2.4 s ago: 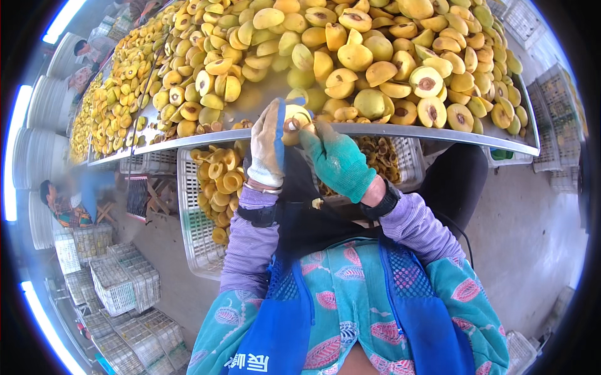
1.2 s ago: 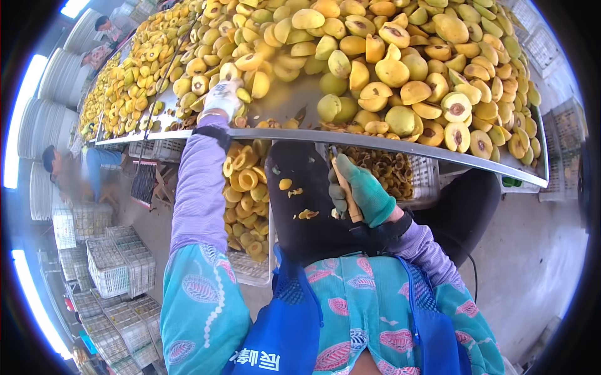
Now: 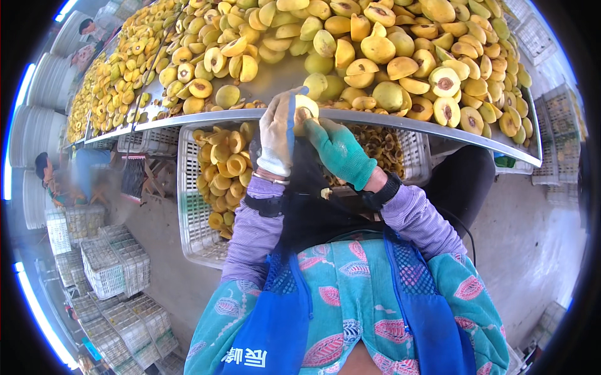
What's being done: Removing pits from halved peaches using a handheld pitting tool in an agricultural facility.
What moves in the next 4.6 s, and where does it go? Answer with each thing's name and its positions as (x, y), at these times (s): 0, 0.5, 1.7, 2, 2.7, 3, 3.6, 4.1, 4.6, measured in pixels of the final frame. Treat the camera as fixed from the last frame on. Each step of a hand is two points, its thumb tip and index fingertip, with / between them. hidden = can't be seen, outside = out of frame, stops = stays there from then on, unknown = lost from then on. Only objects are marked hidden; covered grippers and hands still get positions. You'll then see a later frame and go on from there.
wooden-handled pitting tool: (315, 141) (323, 148) (339, 153) (306, 116) (320, 155) (333, 162) (344, 160) (322, 129) (312, 129)
yellow peach half: (303, 112) (316, 114) hidden hidden hidden hidden hidden hidden hidden
yellow peach half: (227, 96) (227, 96) (235, 86) (284, 98) (299, 113) (313, 115) (230, 143) hidden hidden
yellow peach half: hidden hidden hidden hidden hidden hidden hidden (245, 69) (302, 104)
left hand: (303, 109)/(308, 94) (314, 108)/(319, 96) (230, 80)/(237, 74) (268, 88)/(280, 75) (304, 115)/(290, 93) (306, 108)/(309, 100) (226, 118)/(233, 111) (240, 72)/(239, 58) (285, 87)/(291, 85)
right hand: (310, 123)/(308, 134) (316, 126)/(313, 134) (328, 122)/(321, 140) (297, 117)/(307, 123) (306, 124)/(304, 137) (315, 125)/(305, 145) (342, 136)/(333, 155) (319, 114)/(314, 130) (301, 122)/(303, 130)

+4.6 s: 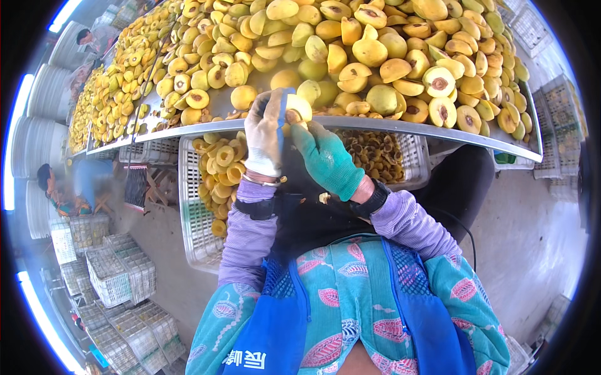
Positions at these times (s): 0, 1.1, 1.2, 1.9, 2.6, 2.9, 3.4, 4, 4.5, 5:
wooden-handled pitting tool: (307, 136) (322, 167) (322, 159) (303, 160) (333, 158) (329, 163) (321, 110) (327, 119) (315, 125) (326, 174)
yellow peach half: (244, 97) (239, 100) (238, 98) (290, 117) (231, 152) hidden hidden hidden hidden hidden
yellow peach half: (285, 82) (285, 82) (285, 82) (285, 82) (285, 82) (286, 80) (300, 104) (301, 107) (305, 107) (317, 120)
left hand: (278, 95)/(285, 92) (247, 96)/(245, 86) (245, 93)/(246, 87) (280, 101)/(285, 95) (223, 128)/(230, 129) (287, 96)/(290, 70) (291, 99)/(294, 85) (301, 108)/(299, 89) (292, 94)/(298, 89) (311, 115)/(311, 97)
right hand: (295, 130)/(299, 137) (311, 138)/(308, 155) (310, 133)/(309, 149) (288, 144)/(286, 147) (330, 122)/(325, 147) (327, 131)/(315, 156) (311, 116)/(322, 121) (312, 128)/(325, 128) (305, 130)/(315, 136) (323, 129)/(309, 159)

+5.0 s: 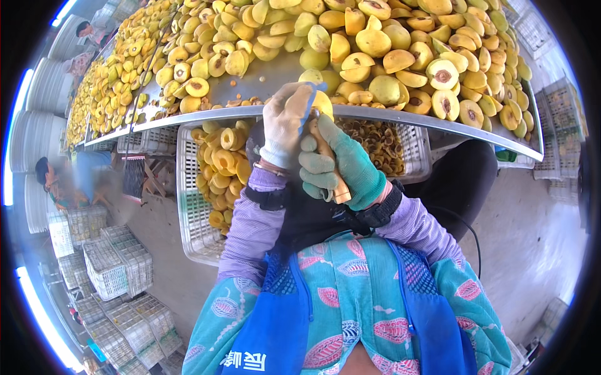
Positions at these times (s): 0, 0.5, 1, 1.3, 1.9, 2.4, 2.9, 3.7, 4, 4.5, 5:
wooden-handled pitting tool: (328, 161) (346, 165) (335, 109) (324, 118) (325, 152) (329, 159) (334, 160) (330, 172) (311, 108) (327, 100) (331, 104)
yellow peach half: (320, 105) (272, 132) hidden hidden hidden hidden hidden hidden hidden hidden hidden
yellow peach half: hidden hidden (298, 84) (313, 97) (323, 105) (325, 108) (327, 107) hidden hidden hidden hidden
yellow peach half: (238, 62) (238, 62) (238, 62) (238, 62) (238, 62) (238, 62) (238, 62) (234, 62) (255, 66) (292, 88) (297, 102)
left hand: (313, 102)/(314, 84) (259, 113)/(274, 110) (298, 83)/(299, 68) (304, 79)/(314, 75) (313, 86)/(320, 86) (322, 103)/(330, 92) (315, 90)/(329, 91) (246, 73)/(231, 59) (258, 80)/(260, 67) (284, 91)/(286, 73) (297, 98)/(294, 81)
right hand: (325, 115)/(311, 145) (342, 130)/(337, 162) (328, 112)/(328, 124) (315, 113)/(317, 127) (317, 121)/(313, 135) (324, 118)/(315, 142) (325, 120)/(314, 142) (323, 143)/(317, 164) (303, 107)/(307, 118) (313, 75)/(314, 89) (316, 104)/(326, 106)

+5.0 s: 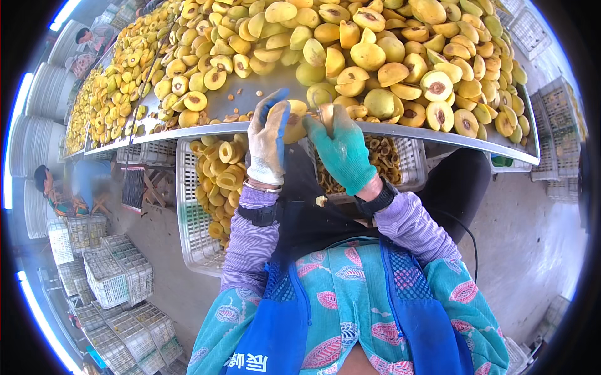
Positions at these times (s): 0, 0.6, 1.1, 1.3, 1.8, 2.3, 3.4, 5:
wooden-handled pitting tool: (326, 120) (318, 139) (327, 175) (321, 180) (336, 188) (331, 187) (325, 112) (342, 180)
yellow peach half: (292, 121) (304, 122) (312, 114) (317, 128) (328, 137) (318, 134) hidden hidden
left hand: (293, 116)/(289, 98) (300, 116)/(297, 100) (308, 111)/(304, 101) (306, 118)/(309, 110) (309, 114)/(332, 118) (295, 113)/(319, 112) (295, 91)/(303, 83) (274, 103)/(267, 79)
right hand: (311, 121)/(321, 122) (311, 134)/(315, 142) (313, 141)/(301, 158) (321, 136)/(308, 162) (330, 145)/(319, 177) (327, 147)/(325, 177) (319, 117)/(334, 122) (336, 149)/(329, 168)

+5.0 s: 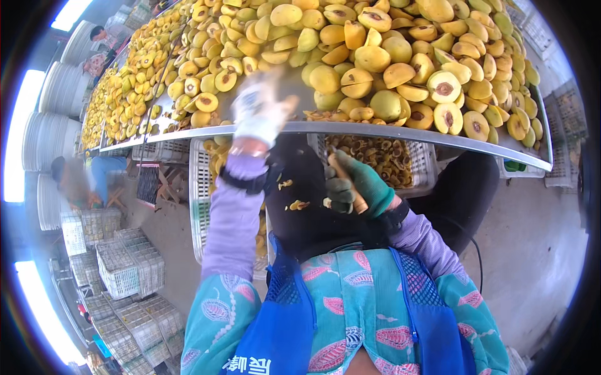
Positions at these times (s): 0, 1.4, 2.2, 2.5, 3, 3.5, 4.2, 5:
wooden-handled pitting tool: (346, 182) (327, 153) (316, 197) (311, 192) (362, 171) (333, 134) (335, 181) (334, 171)
yellow peach half: hidden (321, 124) (292, 152) (255, 162) hidden hidden hidden hidden
greenish-yellow peach half: hidden (312, 74) (312, 74) (312, 74) (307, 75) (319, 119) (332, 131) (337, 124)
left hand: (280, 105)/(273, 81) (312, 103)/(318, 104) (279, 138)/(299, 135) (244, 145)/(259, 140) (309, 80)/(303, 69) (308, 102)/(318, 96) (330, 109)/(335, 110) (339, 108)/(342, 109)
right hand: (340, 150)/(332, 169) (315, 142)/(314, 146) (303, 162)/(295, 192) (305, 159)/(300, 183) (357, 142)/(348, 158) (325, 134)/(333, 139) (333, 141)/(324, 168) (331, 130)/(322, 156)

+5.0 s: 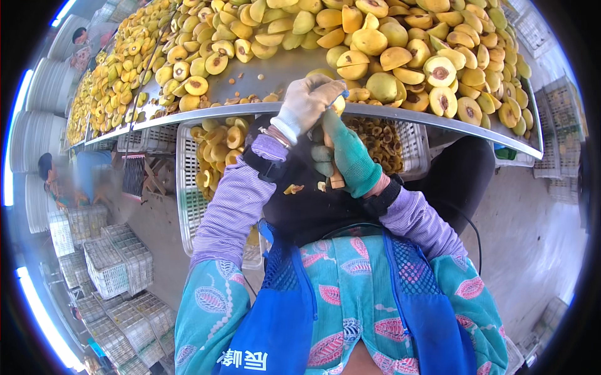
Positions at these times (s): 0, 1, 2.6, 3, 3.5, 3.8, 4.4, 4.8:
wooden-handled pitting tool: (332, 152) (346, 117) (331, 156) (360, 153) (321, 110) (320, 146) (373, 141) (339, 110)
greenish-yellow peach half: (320, 75) (301, 75) (253, 135) hidden hidden hidden hidden hidden
yellow peach half: hidden hidden hidden (348, 60) (313, 89) (315, 103) hidden hidden
yellow peach half: hidden hidden hidden hidden (344, 88) (344, 88) (344, 74) (310, 94)
left hand: (335, 90)/(338, 91) (297, 69)/(309, 61) (266, 115)/(263, 109) (357, 69)/(342, 51) (305, 86)/(301, 73) (300, 82)/(310, 80) (353, 81)/(332, 71) (311, 104)/(303, 68)
right hand: (329, 111)/(320, 137) (339, 105)/(334, 121) (328, 121)/(320, 146) (360, 120)/(347, 138) (312, 108)/(319, 115) (303, 129)/(308, 135) (374, 109)/(357, 124) (333, 112)/(339, 117)

